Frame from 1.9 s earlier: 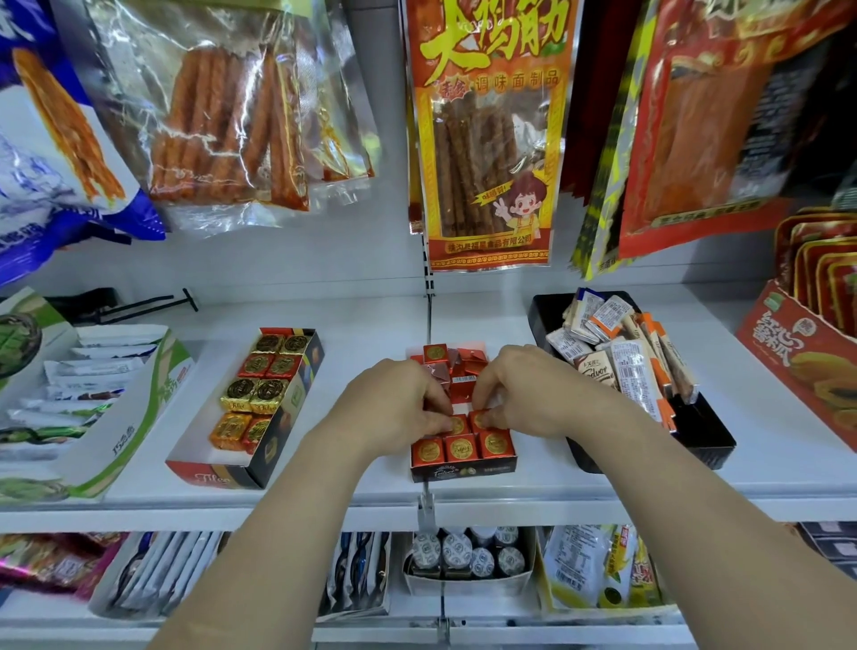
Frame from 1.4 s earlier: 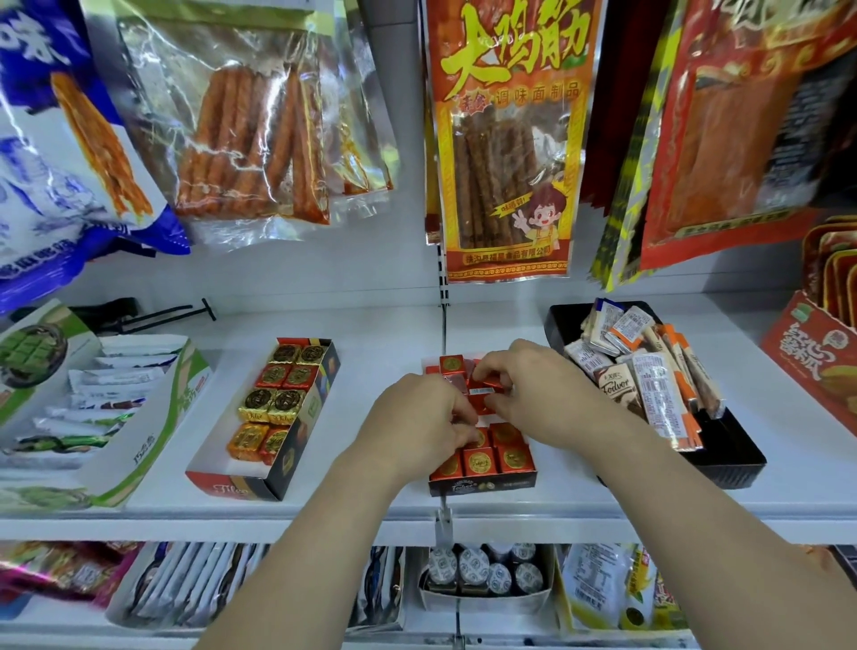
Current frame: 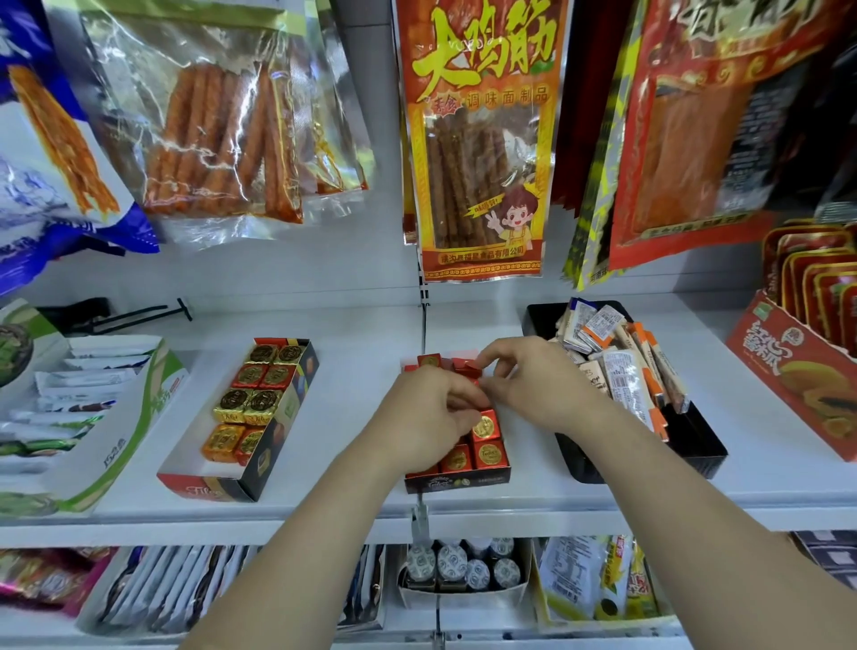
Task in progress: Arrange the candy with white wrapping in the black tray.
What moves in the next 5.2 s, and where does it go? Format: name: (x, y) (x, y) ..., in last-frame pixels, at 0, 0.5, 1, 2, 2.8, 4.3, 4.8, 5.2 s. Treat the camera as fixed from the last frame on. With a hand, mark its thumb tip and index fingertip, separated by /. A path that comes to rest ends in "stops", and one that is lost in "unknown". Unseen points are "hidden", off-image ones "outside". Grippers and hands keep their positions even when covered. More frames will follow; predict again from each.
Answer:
red cube candy with gold seal: hidden (474, 376) (461, 374) hidden hidden (424, 425) (423, 434) (420, 435)
red cube candy with gold seal: hidden hidden hidden hidden hidden (449, 405) (450, 407) (448, 424)
left hand: (480, 411)/(495, 400) (481, 405)/(496, 399) (454, 359)/(444, 364) (429, 414)/(436, 416) (420, 393)/(414, 382) (431, 439)/(428, 419) (439, 443)/(428, 433) (422, 432)/(435, 415)
right hand: (479, 377)/(472, 368) (474, 379)/(475, 379) (470, 368)/(468, 371) (434, 415)/(428, 424) (425, 402)/(446, 385) (446, 397)/(437, 400) (449, 398)/(449, 392) (444, 411)/(446, 407)

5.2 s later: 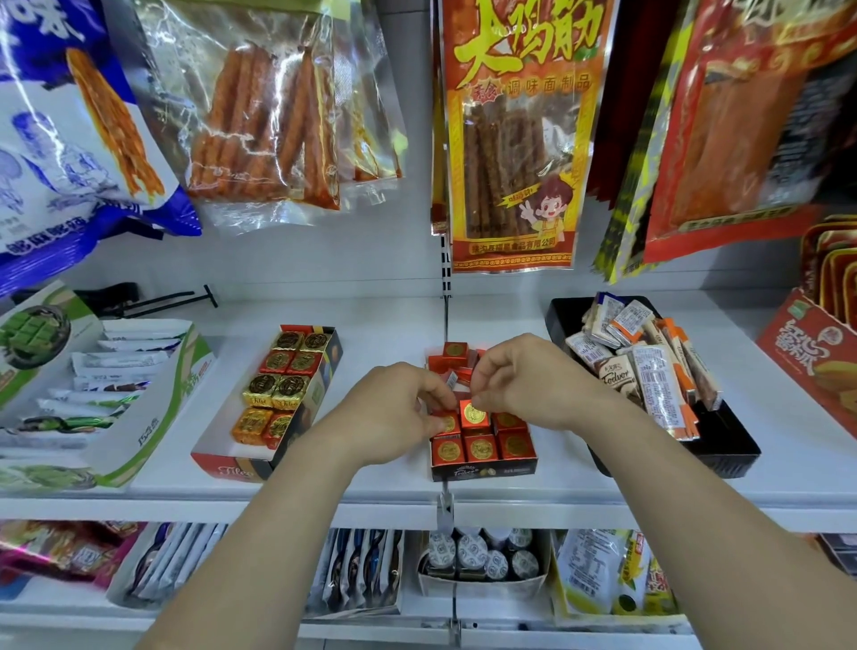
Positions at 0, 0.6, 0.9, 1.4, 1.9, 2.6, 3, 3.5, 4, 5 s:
red cube candy with gold seal: hidden hidden hidden (491, 361) (490, 357) (489, 351) (488, 368) (495, 386) (502, 397) hidden
left hand: (448, 421)/(461, 404) (456, 403)/(477, 392) (441, 387)/(473, 377) (451, 359)/(467, 340) (479, 356)/(479, 338) (473, 341)/(481, 319) (480, 368)/(493, 345) (483, 378)/(491, 356) (488, 370)/(487, 347) (454, 363)/(472, 354)
right hand: (470, 401)/(472, 397) (486, 385)/(470, 396) (489, 378)/(467, 387) (501, 364)/(490, 343) (491, 362)/(481, 347) (492, 345)/(480, 326) (489, 367)/(481, 353) (493, 382)/(492, 376) (495, 368)/(485, 373) (472, 379)/(467, 361)

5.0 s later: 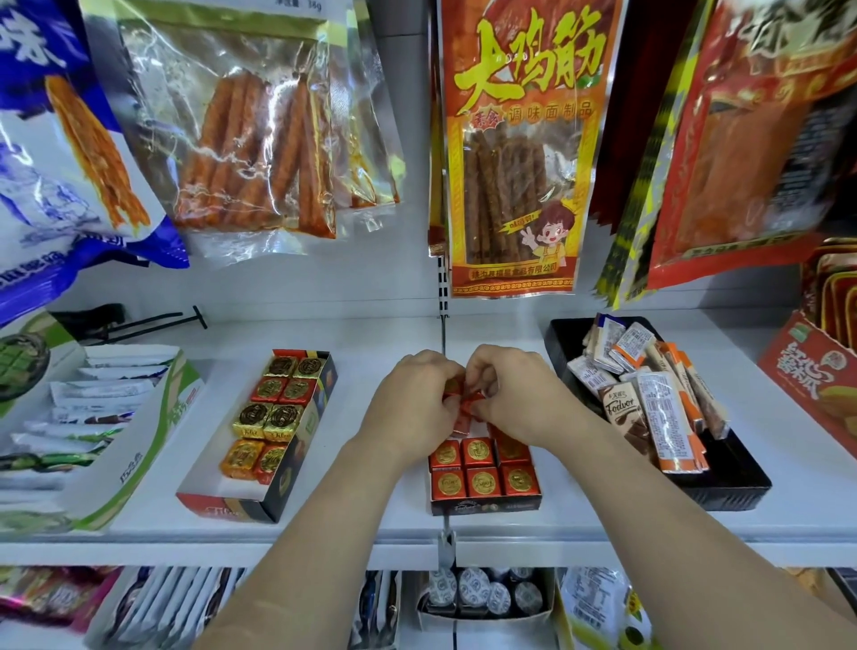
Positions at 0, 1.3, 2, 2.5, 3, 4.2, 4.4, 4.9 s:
red cube candy with gold seal: hidden hidden (451, 386) (450, 383) (454, 382) (499, 352) (510, 364) (502, 370)
left hand: (453, 390)/(471, 380) (501, 401)/(510, 390) (460, 393)/(457, 372) (463, 405)/(460, 381) (446, 418)/(445, 393) (468, 375)/(473, 361) (469, 375)/(480, 364) (488, 426)/(464, 413)
right hand: (472, 406)/(467, 388) (496, 411)/(496, 403) (481, 399)/(492, 405) (466, 384)/(458, 375) (461, 389)/(450, 365) (490, 360)/(503, 343) (498, 374)/(511, 357) (496, 377)/(499, 360)

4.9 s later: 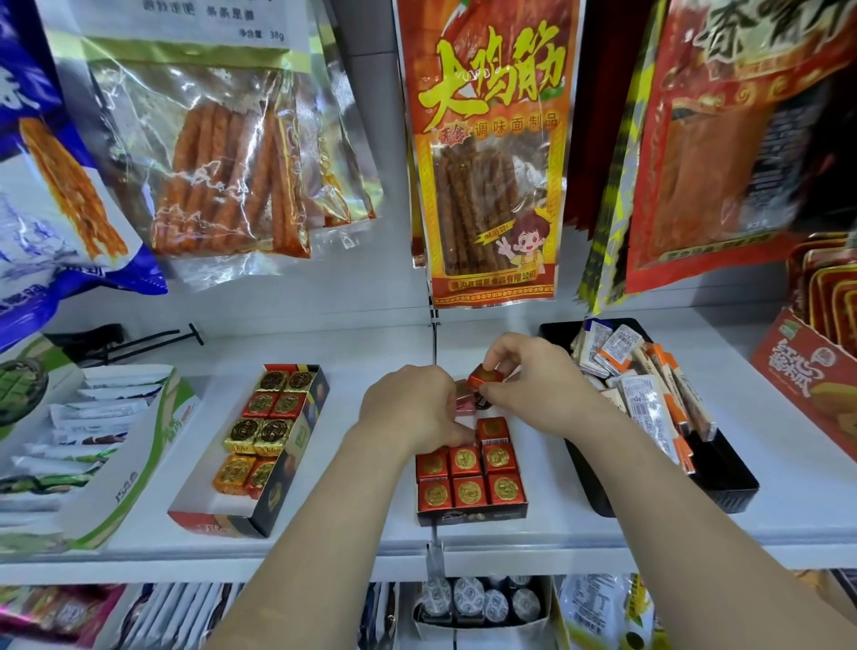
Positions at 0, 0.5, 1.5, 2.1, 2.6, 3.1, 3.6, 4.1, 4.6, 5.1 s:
red cube candy with gold seal: (485, 379) (501, 378) (480, 383) (480, 385) (463, 396) (459, 434) stops
red cube candy with gold seal: hidden hidden hidden (432, 397) (429, 407) (435, 394) (451, 426) hidden hidden hidden
shiny pink-red foil candy: (463, 398) (463, 398) (463, 398) (463, 398) (463, 398) (467, 394) (470, 390) (478, 387) (479, 403) (475, 394)
left hand: (476, 434)/(452, 422) (474, 433)/(470, 408) (447, 366)/(449, 358) (445, 396)/(431, 381) (447, 422)/(440, 399) (447, 398)/(443, 386) (452, 408)/(465, 402) (465, 409)/(466, 403) (465, 402)/(468, 397) (456, 390)/(471, 370)
right hand: (481, 386)/(484, 368) (496, 395)/(481, 352) (491, 368)/(497, 364) (489, 370)/(482, 362) (470, 386)/(467, 373) (457, 415)/(453, 411) (490, 376)/(470, 374) (495, 396)/(470, 365) (491, 398)/(470, 382) (472, 389)/(469, 380)

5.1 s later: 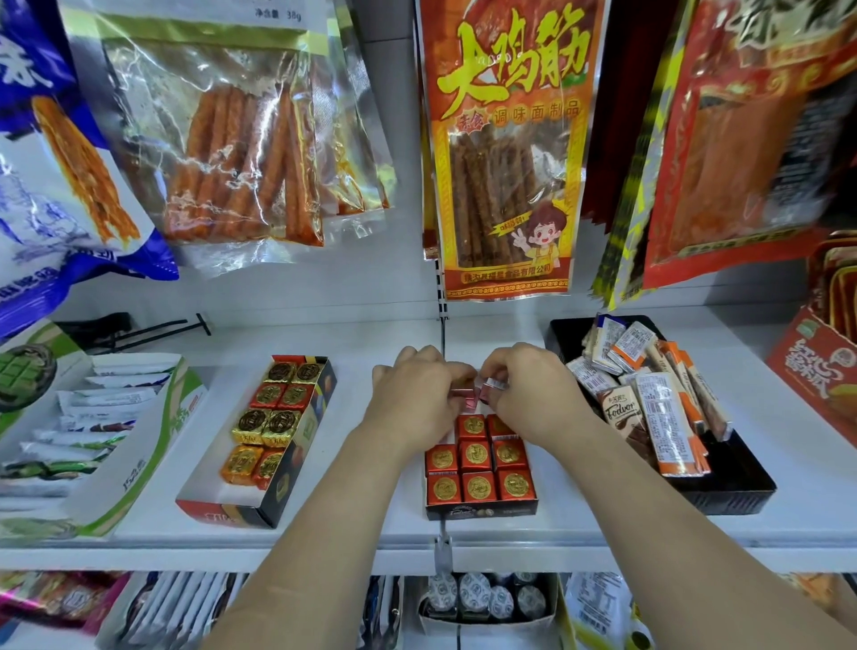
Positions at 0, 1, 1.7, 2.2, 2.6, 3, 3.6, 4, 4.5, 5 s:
display box of red cube candies: (477, 449) (477, 449) (477, 449) (477, 449) (477, 449) (477, 449) (477, 449) (477, 449) (432, 452) (367, 451)
red cube candy with gold seal: hidden hidden hidden (440, 435) (440, 435) (441, 431) (441, 431) (314, 429) stops
shiny pink-red foil candy: (487, 389) (456, 392) (451, 402) (450, 397) (452, 389) (442, 426) hidden hidden hidden hidden
left hand: (466, 384)/(481, 365) (443, 428)/(448, 412) (444, 422)/(455, 426) (462, 401)/(455, 379) (455, 387)/(453, 376) (451, 422)/(453, 411) (453, 428)/(465, 408) (458, 437)/(445, 380) (418, 509)/(420, 426) (293, 458)/(240, 402)
right hand: (481, 383)/(479, 375) (450, 389)/(448, 371) (452, 402)/(440, 391) (466, 396)/(452, 388) (472, 368)/(462, 362) (493, 389)/(470, 379) (500, 384)/(477, 396) (526, 390)/(519, 360) (470, 420)/(475, 448) (413, 420)/(418, 444)

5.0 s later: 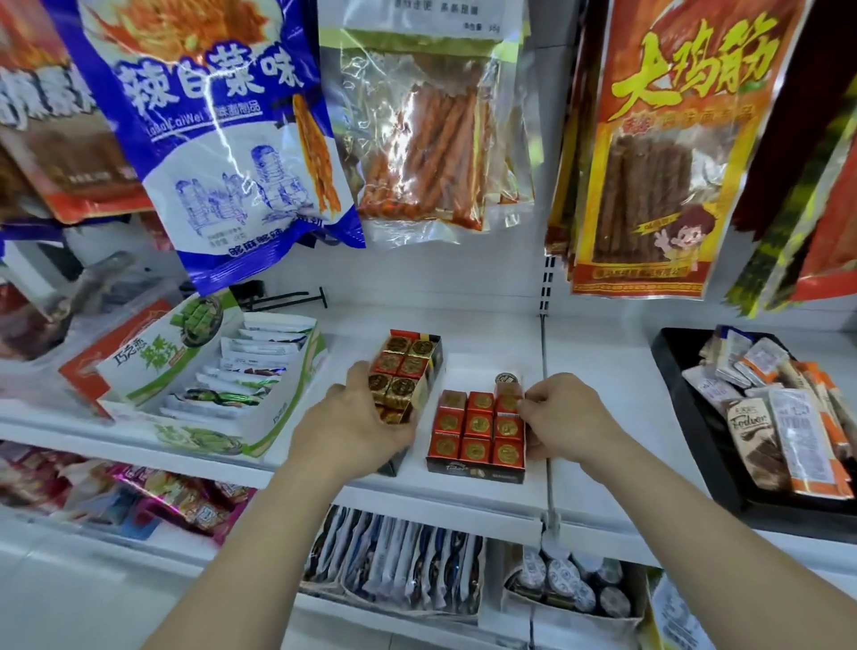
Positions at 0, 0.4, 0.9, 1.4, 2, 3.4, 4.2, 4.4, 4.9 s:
display box of red cube candies: (479, 423) (451, 419) (462, 414) stops
display box of gold and red candies: (394, 393) (375, 385) (358, 388) stops
black plastic tray: (763, 429) (763, 429) (763, 429) (763, 429) (743, 423) (671, 429) stops
bunch of white and orange wrapped candy bars: (785, 441) (785, 441) (785, 441) (785, 441) (785, 441) (695, 426) (712, 422) (660, 375) (653, 359)
stack of white and orange wrapped candy bars: (820, 405) (820, 405) (820, 405) (820, 405) (820, 405) (723, 393) (726, 395) (718, 395) (755, 372)
left hand: (415, 419)/(370, 364) (387, 402)/(339, 358) (475, 394)/(465, 351) (701, 453)/(673, 436) (772, 439)/(703, 397) (694, 422)/(660, 379) (713, 417)/(666, 369) (648, 350)/(621, 308) (633, 327)/(615, 307)
right hand: (522, 403)/(523, 427) (481, 410)/(475, 399) (508, 404)/(513, 366) outside/(836, 387) (791, 418)/(773, 429) (703, 381)/(696, 380) (700, 390)/(702, 372) (683, 392)/(702, 365) (728, 378)/(728, 387)

